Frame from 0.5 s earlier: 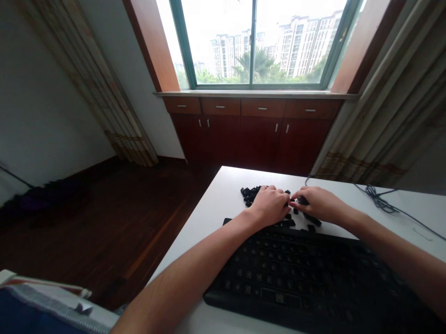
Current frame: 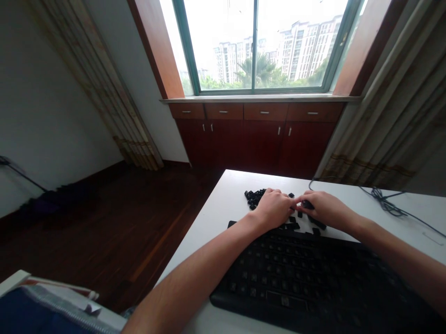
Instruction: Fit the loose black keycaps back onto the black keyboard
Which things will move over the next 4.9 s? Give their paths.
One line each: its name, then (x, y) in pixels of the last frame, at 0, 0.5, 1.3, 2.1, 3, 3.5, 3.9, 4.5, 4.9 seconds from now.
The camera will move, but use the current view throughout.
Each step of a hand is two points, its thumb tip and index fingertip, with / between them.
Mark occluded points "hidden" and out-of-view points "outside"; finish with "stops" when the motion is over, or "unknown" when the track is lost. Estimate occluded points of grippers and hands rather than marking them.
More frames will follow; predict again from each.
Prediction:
black wire keycap puller: (307, 204) (306, 205) (314, 207) (363, 231) (345, 241) (354, 241) (337, 249) (335, 298) (334, 295)
black keycap: hidden hidden (296, 182) (330, 206) (310, 233) (324, 236) (314, 245) (311, 291) (309, 289)
black keycap: hidden hidden hidden hidden hidden (281, 212) (273, 227) hidden hidden
right hand: (298, 206)/(293, 205) (298, 206)/(292, 205) (303, 207)/(298, 205) (348, 228)/(339, 225) (316, 243)/(310, 232) (326, 241)/(320, 233) (321, 251)/(312, 244) (319, 297)/(306, 288) (315, 295)/(305, 285)

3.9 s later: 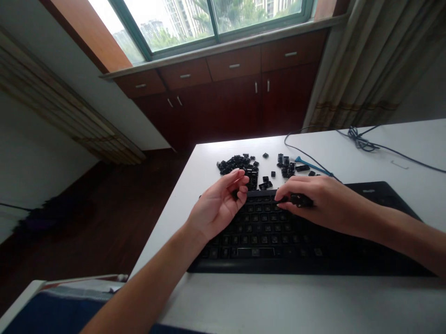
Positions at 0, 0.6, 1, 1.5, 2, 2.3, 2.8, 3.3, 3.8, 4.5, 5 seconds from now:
black wire keycap puller: (300, 199) (296, 242) (297, 240) (300, 229) (301, 246) (302, 244) (301, 237) (299, 234) (295, 229) (283, 191) (288, 192)
black keycap: (278, 201) (275, 242) (274, 240) (273, 243) (272, 242) (272, 241) (272, 245) hidden hidden hidden hidden
black keycap: (235, 194) hidden hidden hidden hidden hidden hidden hidden hidden hidden (253, 189)
left hand: (239, 174)/(243, 173) (249, 178)/(253, 183) (253, 181)/(256, 186) (252, 181)/(256, 186) (252, 180)/(256, 185) (251, 181)/(257, 186) (251, 180)/(256, 183) (239, 197)/(237, 174) (243, 184)/(240, 174) (248, 181)/(252, 166) (255, 205)/(258, 166)
right hand: (285, 205)/(277, 201) (284, 245)/(271, 241) (280, 244)/(272, 238) (273, 238)/(275, 225) (280, 247)/(270, 240) (281, 243)/(270, 238) (277, 246)/(280, 231) (274, 193)/(326, 248) (257, 209)/(293, 249) (263, 193)/(256, 180) (266, 192)/(261, 188)

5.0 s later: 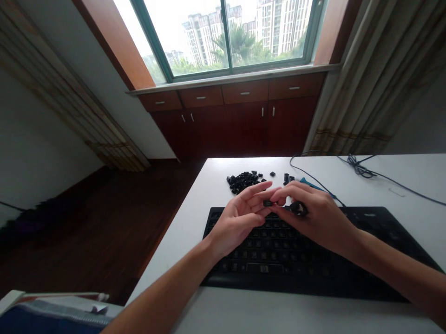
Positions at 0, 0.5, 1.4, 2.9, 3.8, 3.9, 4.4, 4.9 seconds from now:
black wire keycap puller: (298, 209) (300, 204) (296, 210) (359, 209) (350, 217) (347, 219) stops
black keycap: (268, 203) (271, 199) (272, 206) (330, 205) (322, 212) (319, 213) stops
left hand: (270, 218)/(272, 183) (265, 198)/(271, 195) (269, 198)/(280, 209) (299, 252)/(301, 248) (300, 252)/(298, 250) stops
right hand: (279, 207)/(274, 203) (278, 210)/(273, 199) (277, 213)/(274, 205) (339, 210)/(330, 203) (330, 216)/(323, 211) (329, 217)/(320, 213) (331, 218)/(320, 217) (331, 218)/(321, 217)

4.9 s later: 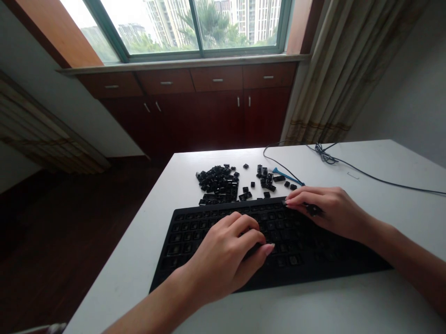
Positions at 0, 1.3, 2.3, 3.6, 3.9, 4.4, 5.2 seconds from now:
black wire keycap puller: (314, 210) hidden (320, 187) (295, 175) (298, 177) (297, 179) (290, 178)
left hand: (268, 248)/(266, 248) (269, 248)/(266, 248) (267, 252)/(267, 244) (198, 196)/(196, 195) (219, 213)/(221, 209) (232, 217)/(230, 216) (240, 208)/(240, 205)
right hand: (299, 208)/(290, 208) (303, 150)/(326, 186) (307, 184)/(301, 181) (289, 189)/(288, 183) (290, 190)/(289, 184) (287, 189)/(285, 186) (284, 192)/(282, 189)

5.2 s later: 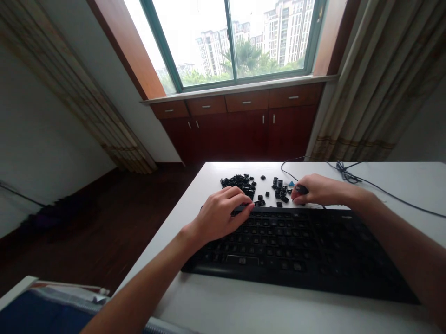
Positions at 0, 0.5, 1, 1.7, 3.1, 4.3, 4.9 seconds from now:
black wire keycap puller: (302, 190) (310, 192) (294, 197) (295, 209) (299, 199) (285, 209) (286, 208)
black keycap: hidden hidden (272, 178) (263, 200) (257, 195) (271, 213) (258, 199)
black keycap: hidden hidden hidden (271, 204) (274, 187) (274, 187) hidden
left hand: (251, 207)/(253, 206) (261, 210)/(266, 200) (281, 242)/(275, 207) (262, 209)/(262, 194) (260, 203)/(257, 191) (273, 218)/(276, 216) (264, 207)/(259, 196)
right hand: (296, 203)/(295, 201) (281, 184)/(279, 183) (274, 172)/(272, 173) (267, 194)/(261, 196) (275, 181)/(269, 175) (273, 183)/(276, 177) (274, 187)/(275, 179)

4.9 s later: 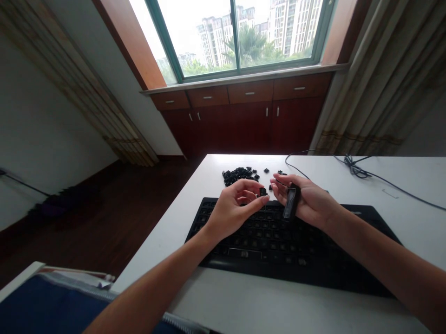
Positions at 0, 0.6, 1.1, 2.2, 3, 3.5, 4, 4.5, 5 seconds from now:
black wire keycap puller: (291, 202) (310, 191) (306, 191) (302, 181) (313, 178) (309, 184) (304, 182) (296, 190) (300, 191)
black keycap: (263, 192) (265, 194) (266, 198) (260, 197) (264, 200) (267, 201) (268, 205) (271, 204) (284, 202)
left hand: (269, 201)/(263, 189) (271, 202)/(266, 193) (272, 206)/(268, 195) (269, 205)/(260, 195) (261, 192)/(261, 187) (269, 206)/(269, 200) (272, 213)/(271, 203) (273, 211)/(273, 204) (283, 203)/(284, 203)
right hand: (279, 180)/(280, 172) (298, 157)/(305, 160) (298, 180)/(312, 167) (276, 183)/(274, 183) (302, 186)/(303, 187) (296, 195)/(297, 193) (286, 193)/(287, 191) (274, 206)/(275, 205) (288, 206)/(283, 200)

